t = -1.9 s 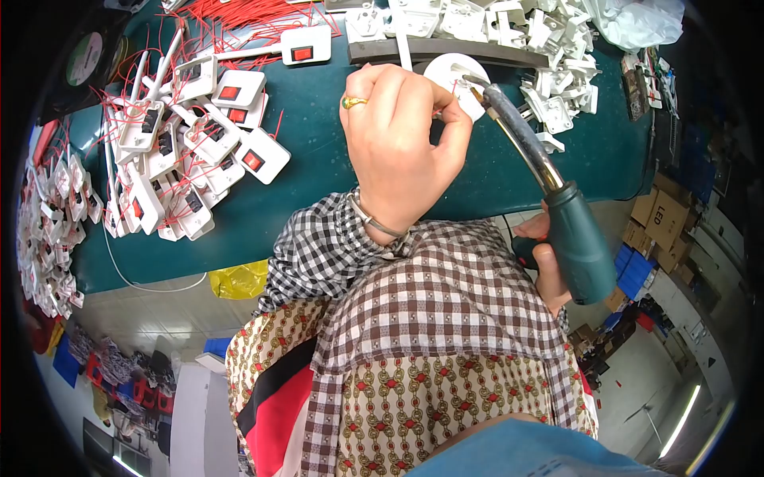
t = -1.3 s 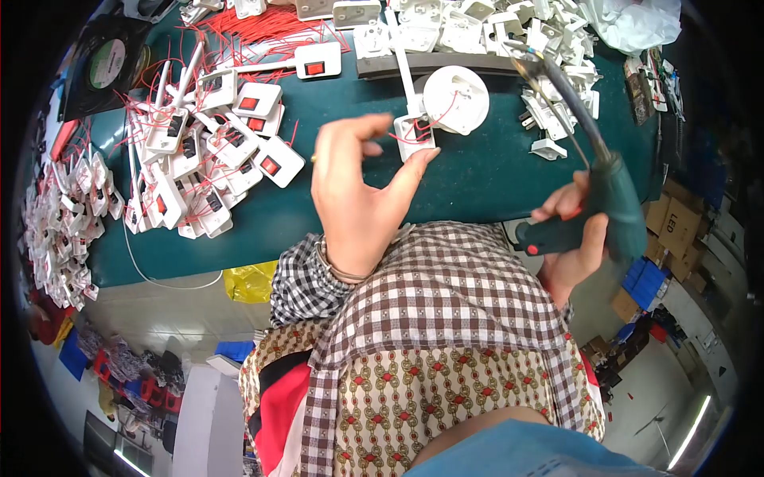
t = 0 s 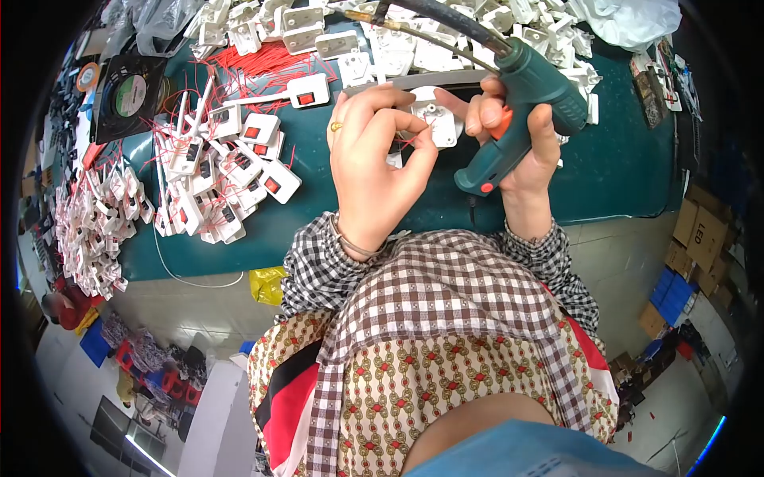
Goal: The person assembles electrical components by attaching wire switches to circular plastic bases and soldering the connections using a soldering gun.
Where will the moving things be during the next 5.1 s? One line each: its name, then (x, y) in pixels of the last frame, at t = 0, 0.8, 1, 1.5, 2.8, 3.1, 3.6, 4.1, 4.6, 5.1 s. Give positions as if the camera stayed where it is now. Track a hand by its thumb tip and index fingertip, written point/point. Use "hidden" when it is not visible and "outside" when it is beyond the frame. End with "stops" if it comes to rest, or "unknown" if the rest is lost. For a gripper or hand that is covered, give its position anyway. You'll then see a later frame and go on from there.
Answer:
green soldering gun: (525, 76) (597, 189) (586, 217) (560, 224) (553, 219) (554, 224) (552, 219) (558, 224) (551, 221) (558, 227)
white switch housing with stem and red wires: (395, 153) (412, 145) stops
right hand: (560, 113)/(482, 80) (593, 238)/(559, 172) (571, 263)/(558, 198) (535, 258)/(540, 206) (519, 250)/(533, 204) (521, 254)/(531, 210) (518, 251)/(530, 208) (522, 256)/(535, 209) (517, 251)/(530, 208) (520, 256)/(533, 209)

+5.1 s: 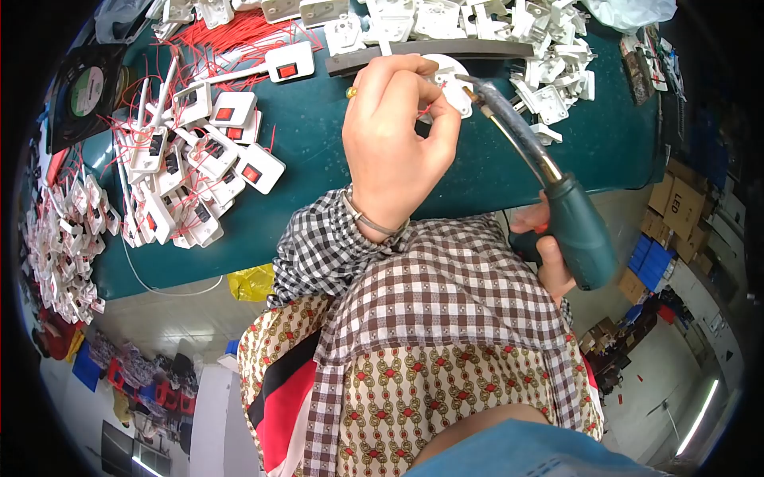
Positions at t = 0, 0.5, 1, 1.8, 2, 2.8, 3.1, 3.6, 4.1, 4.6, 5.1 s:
green soldering gun: (571, 205) (587, 202) (631, 176) (620, 156) (621, 159) (626, 179) (628, 172) (632, 166) (636, 151) (643, 152) (636, 150)
white plastic plug base: (454, 92) (454, 92) (454, 92) (435, 107) (210, 245) (86, 313) (91, 301) (55, 240) hidden hidden hidden
white switch housing with stem and red wires: (424, 119) (424, 119) (424, 119) (375, 140) (198, 270) (108, 321) (116, 313) (59, 255) hidden hidden hidden
white plastic plug base: hidden hidden hidden hidden hidden hidden hidden hidden hidden outside (404, 73)
left hand: (434, 99)/(429, 94) (436, 98)/(431, 93) (424, 129)/(388, 67) (429, 146)/(390, 80) (266, 248)/(163, 207) (116, 315)/(82, 282) (125, 291)/(78, 285) (61, 227)/(50, 241) (63, 221)/(45, 199) outside (432, 95)/(432, 84)
right hand: (537, 236)/(541, 186) (570, 235)/(559, 184) (640, 196)/(613, 162) (627, 173)/(612, 149) (626, 179)/(612, 153) (635, 189)/(622, 159) (636, 188)/(623, 159) (636, 176)/(623, 151) (640, 170)/(627, 148) (647, 172)/(632, 149) (643, 169)/(626, 144)

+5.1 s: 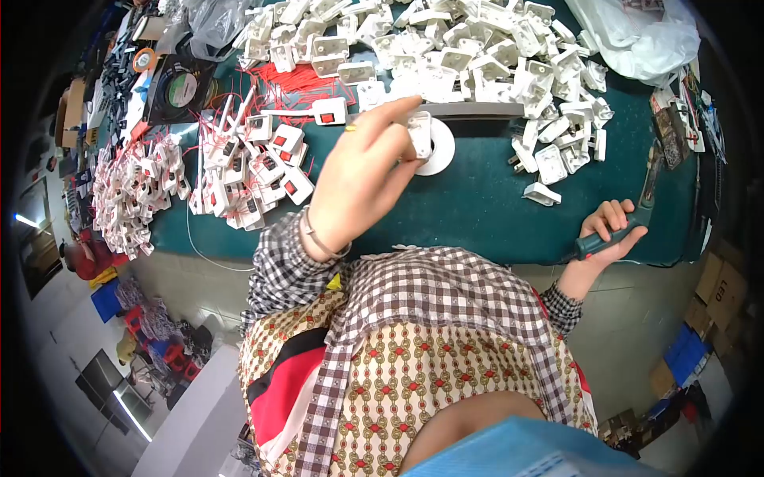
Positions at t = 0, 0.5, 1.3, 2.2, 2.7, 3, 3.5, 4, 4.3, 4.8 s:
green soldering gun: (641, 215) (641, 213) (635, 214) (634, 213) (629, 220) (581, 191) (518, 163) (519, 160) (544, 189) (544, 242)
white plastic plug base: (417, 135) (431, 146) (450, 145) stops
white switch housing with stem and red wires: (223, 151) (223, 151) hidden (231, 171) (396, 155) (389, 163) (385, 169) (415, 176) (429, 176) (429, 176)
left hand: (412, 158)/(404, 152) (422, 173)/(436, 125) (272, 155)/(235, 135) (250, 173)/(212, 159) (402, 152)/(388, 139) (401, 151)/(394, 146) (403, 150)/(399, 145) (428, 159)/(423, 157) (431, 158)/(426, 155) (434, 157)/(429, 156)
right hand: (646, 235)/(631, 208) (645, 235)/(630, 207) (638, 234)/(627, 206) (636, 232)/(625, 207) (632, 240)/(615, 207) (590, 227)/(557, 183) (538, 193)/(486, 167) (540, 195)/(489, 164) (552, 230)/(512, 180) (519, 269)/(532, 226)

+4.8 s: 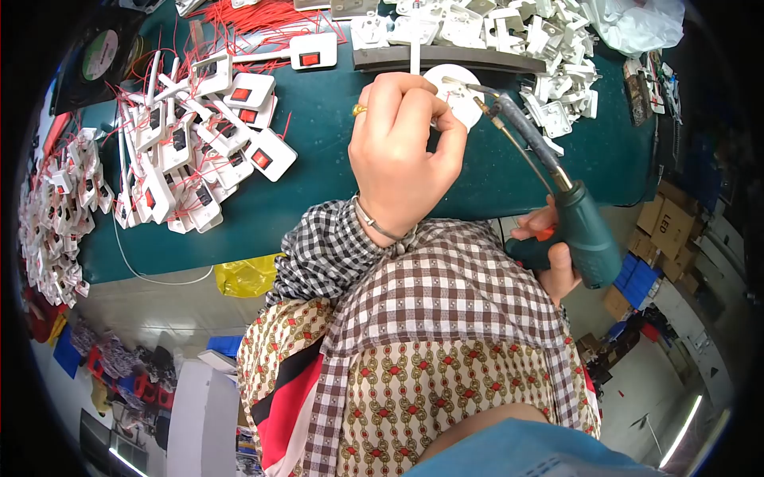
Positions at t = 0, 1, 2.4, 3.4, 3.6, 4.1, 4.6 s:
green soldering gun: (577, 212) (563, 214) (564, 219) (559, 217) (558, 218) (566, 224) (584, 209)
white switch housing with stem and red wires: (431, 135) (431, 135) (431, 135) (431, 135) (431, 135) (431, 135) (405, 137)
right hand: (560, 247)/(552, 193) (531, 247)/(540, 193) (529, 253)/(545, 197) (506, 253)/(544, 207) (506, 254)/(541, 208) (530, 257)/(547, 204) (556, 244)/(552, 185)

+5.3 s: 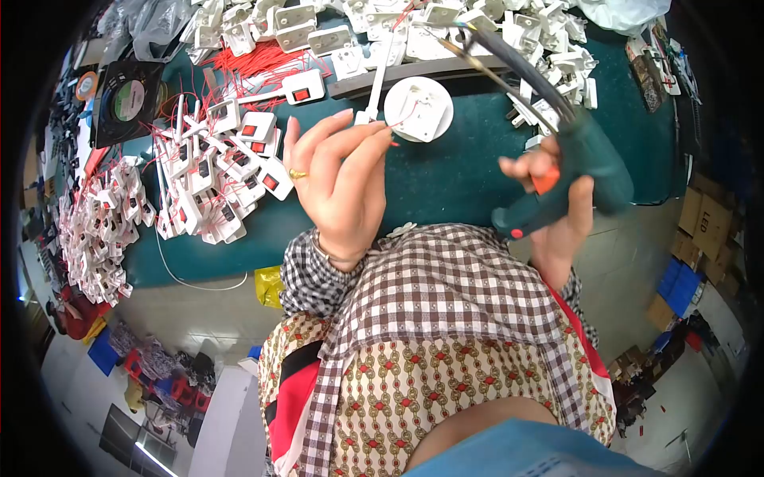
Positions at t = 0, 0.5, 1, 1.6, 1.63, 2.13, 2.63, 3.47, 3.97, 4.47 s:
green soldering gun: (580, 143) (514, 62) (528, 67) (569, 201) (567, 200) (560, 202) (552, 199) (554, 204) stops
white switch housing with stem and red wires: (368, 123) (377, 146) (396, 131) (395, 125) stops
left hand: (381, 144)/(385, 134) (396, 137)/(399, 125) (419, 111)/(411, 109) stops
right hand: (592, 184)/(539, 135) (542, 96)/(467, 69) (559, 101)/(482, 71) (551, 238)/(543, 184) (549, 238)/(542, 184) (531, 239)/(529, 193) (524, 233)/(523, 202) (519, 235)/(525, 213) (497, 249)/(525, 208) (504, 249)/(531, 201)

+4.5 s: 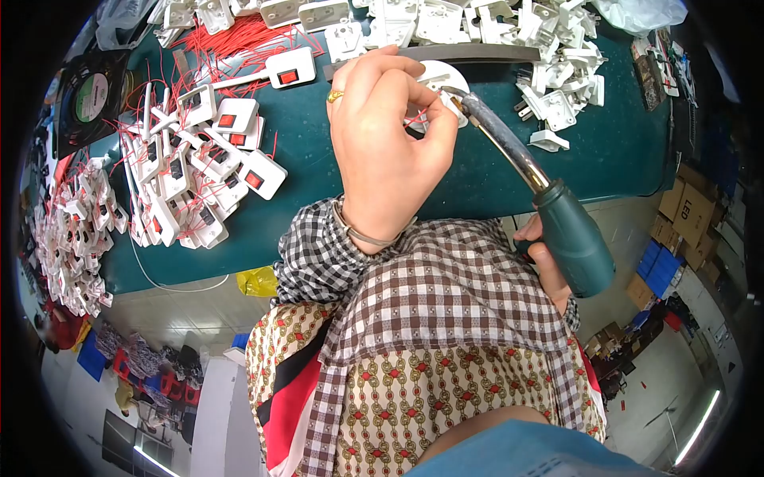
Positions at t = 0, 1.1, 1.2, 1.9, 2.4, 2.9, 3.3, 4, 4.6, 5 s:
green soldering gun: (562, 212) (599, 210) (628, 205) (631, 179) (635, 172) (639, 178) (636, 183) (631, 168) stops
white plastic plug base: (450, 100) (450, 100) (450, 100) (148, 322) hidden hidden hidden hidden hidden hidden
white switch housing with stem and red wires: (413, 124) (413, 124) (413, 124) (146, 340) hidden hidden hidden hidden hidden hidden
white plastic plug base: hidden hidden hidden hidden hidden outside (392, 119) (406, 108) stops
white switch housing with stem and red wires: (196, 105) (196, 105) (196, 105) (196, 105) (196, 105) (196, 105) (196, 105) (196, 105) (193, 95) (194, 82)
left hand: (429, 103)/(424, 99) (429, 108)/(416, 83) (428, 147)/(386, 77) (200, 281)/(103, 290) (51, 247)/(35, 261) outside (370, 92)/(375, 78) (190, 168)/(152, 161) (192, 95)/(152, 108) (206, 80)/(165, 103)
right hand: (512, 251)/(539, 201) (580, 246)/(569, 188) (620, 235)/(597, 183) (637, 196)/(622, 169) (640, 191)/(623, 163) (643, 197)/(627, 168) (640, 203)/(623, 174) (637, 187)/(619, 158) stops

